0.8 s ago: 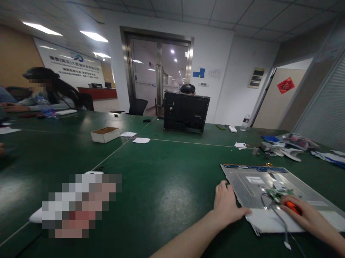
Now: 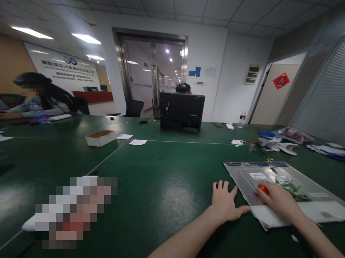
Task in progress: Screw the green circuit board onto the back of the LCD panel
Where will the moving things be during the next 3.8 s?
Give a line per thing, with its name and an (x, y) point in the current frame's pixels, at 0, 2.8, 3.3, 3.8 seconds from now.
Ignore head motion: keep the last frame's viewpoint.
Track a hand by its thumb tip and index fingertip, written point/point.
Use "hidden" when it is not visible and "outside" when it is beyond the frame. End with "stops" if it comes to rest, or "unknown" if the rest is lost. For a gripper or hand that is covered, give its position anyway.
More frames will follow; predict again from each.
silver LCD panel: (280, 192) (239, 213) (229, 220) (221, 216)
orange-handled screwdriver: (264, 189) (173, 239) outside (289, 222)
right hand: (255, 188)/(257, 192) (167, 234)/(179, 227) (176, 254)/(180, 226) (279, 212)/(282, 211)

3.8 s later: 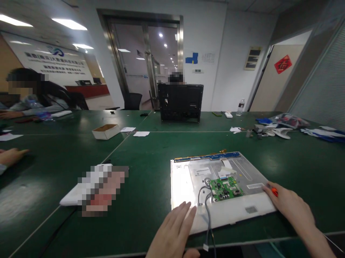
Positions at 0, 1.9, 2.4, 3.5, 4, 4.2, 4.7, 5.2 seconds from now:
silver LCD panel: (218, 188) (183, 192) (182, 188) stops
orange-handled screwdriver: (274, 191) (218, 181) (203, 171) (204, 170) (179, 166) (171, 168) (198, 167) (204, 194)
green circuit board: (225, 188) (225, 188) (225, 188) (225, 188) (225, 188) (225, 188) (225, 188) (185, 186)
right hand: (267, 184)/(270, 184) (212, 183)/(209, 174) (202, 183)/(200, 175) (205, 175)/(204, 175) (176, 170)/(176, 165) (168, 171)/(168, 165) (193, 172)/(193, 170) (204, 191)/(195, 188)

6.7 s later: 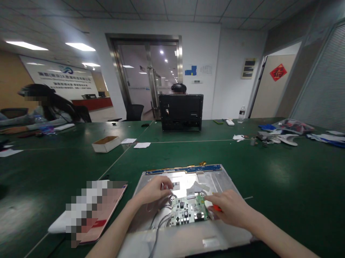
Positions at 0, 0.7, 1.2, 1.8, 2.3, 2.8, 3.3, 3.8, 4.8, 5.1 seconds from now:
orange-handled screwdriver: (216, 209) (212, 206) (213, 179) (208, 179) (208, 174) (212, 172) (199, 161) (199, 165) (194, 166) (195, 165)
left hand: (171, 193)/(171, 193) (174, 220)/(179, 201) (173, 221)/(179, 201) (172, 190)/(172, 184) (177, 181)/(177, 183) (177, 186)/(178, 187) (180, 193)/(180, 195) (178, 195)/(180, 197) stops
right hand: (211, 211)/(204, 204) (204, 224)/(199, 195) (206, 163)/(194, 165) (205, 166)/(199, 177) (207, 162)/(202, 173) (212, 160)/(205, 169) (196, 161)/(195, 161) (196, 165)/(198, 163) (191, 170)/(197, 157) (191, 170)/(197, 156)

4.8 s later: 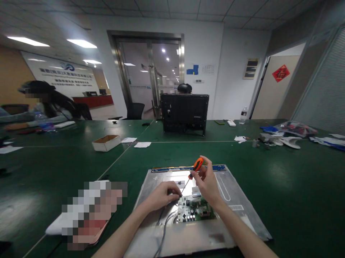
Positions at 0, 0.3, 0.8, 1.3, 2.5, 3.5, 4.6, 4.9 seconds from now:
orange-handled screwdriver: (196, 168) (197, 167) (194, 170) (193, 169) (186, 174) (185, 175) (176, 174) (180, 172)
right hand: (192, 172)/(199, 158) (193, 172)/(199, 158) (191, 176)/(196, 161) (191, 175)/(196, 160) (185, 181)/(186, 163) (184, 182)/(185, 165) (180, 179)/(173, 173) (176, 177)/(177, 171)

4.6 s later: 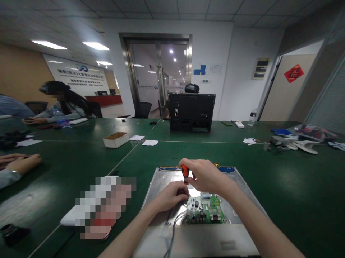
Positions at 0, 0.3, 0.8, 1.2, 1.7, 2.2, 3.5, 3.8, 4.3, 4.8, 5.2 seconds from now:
right hand: (189, 179)/(183, 172) (185, 177)/(186, 170) (185, 178)/(184, 171) (187, 176)/(183, 170) (189, 177)/(184, 170) (185, 179)/(186, 171) (187, 180)/(189, 173) (191, 176)/(187, 171) (192, 180)/(189, 173) (187, 180)/(190, 174) (189, 178)/(188, 172)

